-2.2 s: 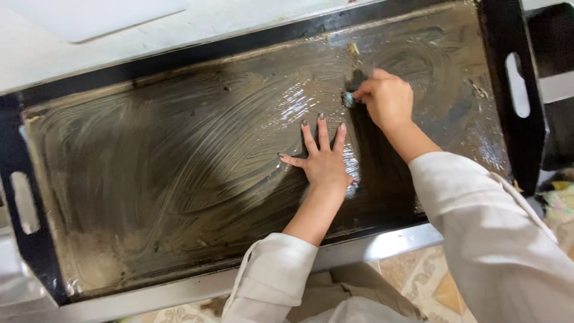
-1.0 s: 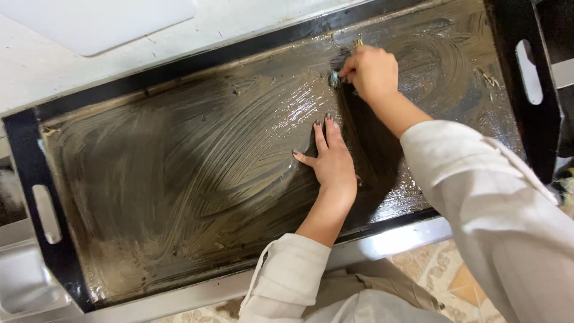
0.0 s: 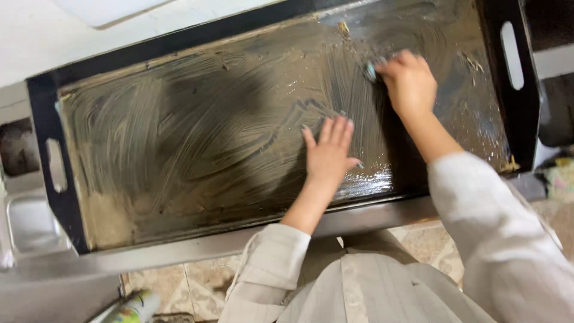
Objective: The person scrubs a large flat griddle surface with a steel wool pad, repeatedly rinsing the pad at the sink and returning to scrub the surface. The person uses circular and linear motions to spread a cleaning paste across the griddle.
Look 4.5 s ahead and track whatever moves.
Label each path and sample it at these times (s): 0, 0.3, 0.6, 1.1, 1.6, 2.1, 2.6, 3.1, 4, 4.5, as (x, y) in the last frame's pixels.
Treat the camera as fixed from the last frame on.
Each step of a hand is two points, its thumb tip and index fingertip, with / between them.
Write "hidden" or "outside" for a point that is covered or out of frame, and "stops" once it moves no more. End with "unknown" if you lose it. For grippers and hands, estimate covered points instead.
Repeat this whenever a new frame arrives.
steel wool scouring pad: (376, 69) (410, 112) (414, 116) (420, 138) (411, 141) (387, 66) (366, 57) (421, 151) (418, 77) (451, 160)
left hand: (360, 161)/(349, 121) (377, 173)/(366, 142) (373, 170)/(356, 143) (372, 165)/(364, 130) (373, 154)/(370, 106) (377, 155)/(367, 104) (377, 155)/(367, 104) (377, 153)/(372, 101) (403, 124)/(399, 71) (403, 107)/(395, 67)
right hand: (389, 76)/(380, 68) (424, 123)/(414, 115) (426, 127)/(416, 118) (430, 154)/(424, 135) (416, 148)/(411, 147) (403, 62)/(395, 64) (369, 53)/(370, 55) (421, 158)/(421, 155) (418, 75)/(431, 81) (454, 166)/(455, 161)

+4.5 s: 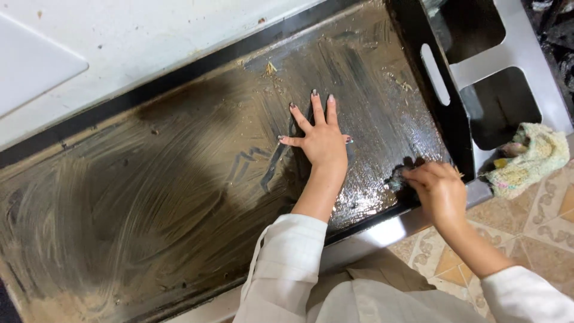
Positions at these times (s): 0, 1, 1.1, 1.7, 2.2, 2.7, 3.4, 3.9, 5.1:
steel wool scouring pad: (404, 177) (400, 93) (385, 51) (417, 149) (379, 55) (372, 101) (200, 111) (391, 74) (249, 234)
left hand: (347, 138)/(330, 99) (347, 135)/(331, 95) (347, 135)/(332, 94) (343, 135)/(330, 95) (344, 135)/(328, 95) (303, 177)/(283, 139) (266, 201)/(240, 164) (267, 200)/(238, 165) (214, 268)/(190, 250)
right hand: (407, 182)/(407, 177) (406, 99)/(404, 87) (394, 54)/(394, 48) (427, 144)/(428, 151) (385, 48)/(394, 58) (375, 100)/(385, 102) (207, 98)/(208, 98) (404, 70)/(404, 78) (256, 234)/(250, 235)

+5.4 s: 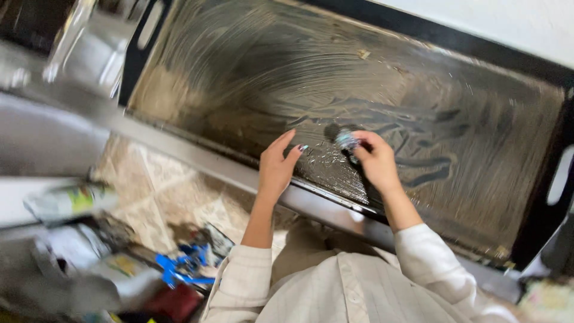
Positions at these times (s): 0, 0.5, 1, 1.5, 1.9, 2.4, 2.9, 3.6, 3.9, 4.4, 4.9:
steel wool scouring pad: (342, 137) (230, 180) outside outside outside outside outside outside outside outside outside
left hand: (301, 147)/(294, 131) (208, 207)/(205, 194) outside outside outside outside outside outside outside outside outside
right hand: (353, 154)/(351, 139) (239, 177)/(229, 172) outside outside outside outside outside outside outside outside outside

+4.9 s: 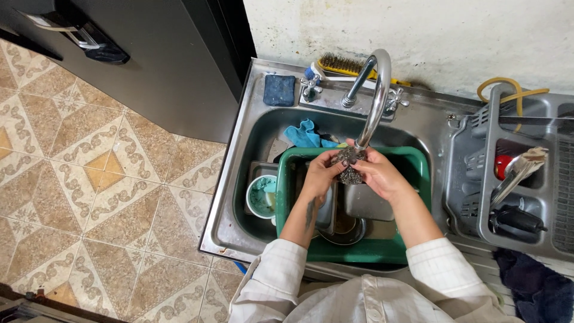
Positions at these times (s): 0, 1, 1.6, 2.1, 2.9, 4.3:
steel wool scouring pad: (351, 164) (346, 162) (350, 161) (357, 155) (362, 158) (354, 162)
left hand: (349, 162)/(344, 151) (338, 159)/(339, 152) (344, 162)/(344, 153) stops
right hand: (349, 164)/(348, 142) (346, 166)/(342, 148) (351, 164)/(349, 148) (363, 149)/(363, 136) (367, 160)/(372, 140) (347, 168)/(348, 156)

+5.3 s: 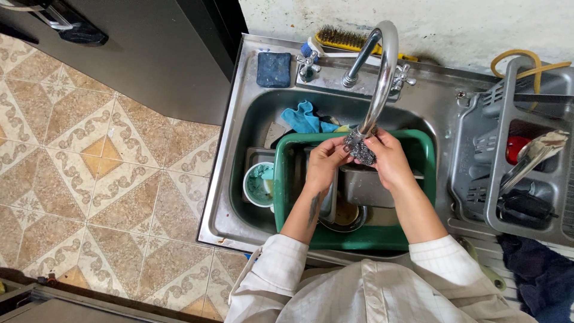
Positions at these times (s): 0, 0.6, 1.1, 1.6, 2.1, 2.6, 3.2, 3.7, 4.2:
steel wool scouring pad: (360, 147) (365, 145) (387, 135) (355, 149) (351, 145) (343, 145) (361, 145) (354, 143) (349, 142)
left hand: (349, 148)/(348, 138) (331, 142)/(341, 137) (318, 129)/(360, 133) (337, 135)/(352, 139) (342, 143)/(345, 133) (336, 143)/(336, 133) (353, 142)/(353, 132) (347, 146)/(347, 131) (342, 147)/(345, 129)
right hand: (365, 137)/(363, 129) (369, 135)/(369, 126) (393, 124)/(391, 120) (354, 157)/(352, 141) (363, 148)/(364, 132) (355, 151)/(353, 136) (378, 138)/(375, 128) (404, 86)/(399, 71) (394, 62)/(410, 87)

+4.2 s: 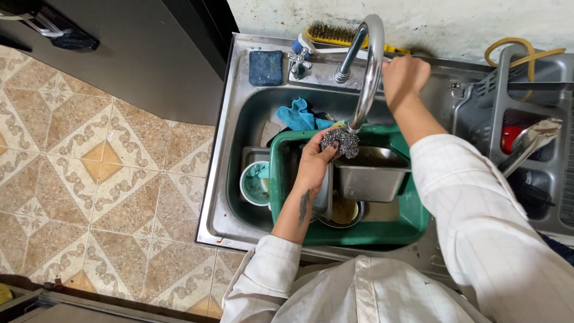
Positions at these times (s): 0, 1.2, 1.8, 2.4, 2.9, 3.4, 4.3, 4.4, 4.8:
steel wool scouring pad: (341, 141) (391, 144) (414, 126) (375, 153) (393, 147) (232, 261) outside outside outside
left hand: (334, 146)/(336, 128) (327, 161)/(331, 150) (320, 163)/(325, 152) (332, 178)/(333, 165) (338, 218)/(331, 203) outside outside outside outside
right hand: (384, 58)/(401, 83) (397, 152)/(390, 137) (416, 137)/(412, 117) (375, 158)/(375, 139) (398, 153)/(394, 139) (232, 259)/(224, 245) outside outside outside

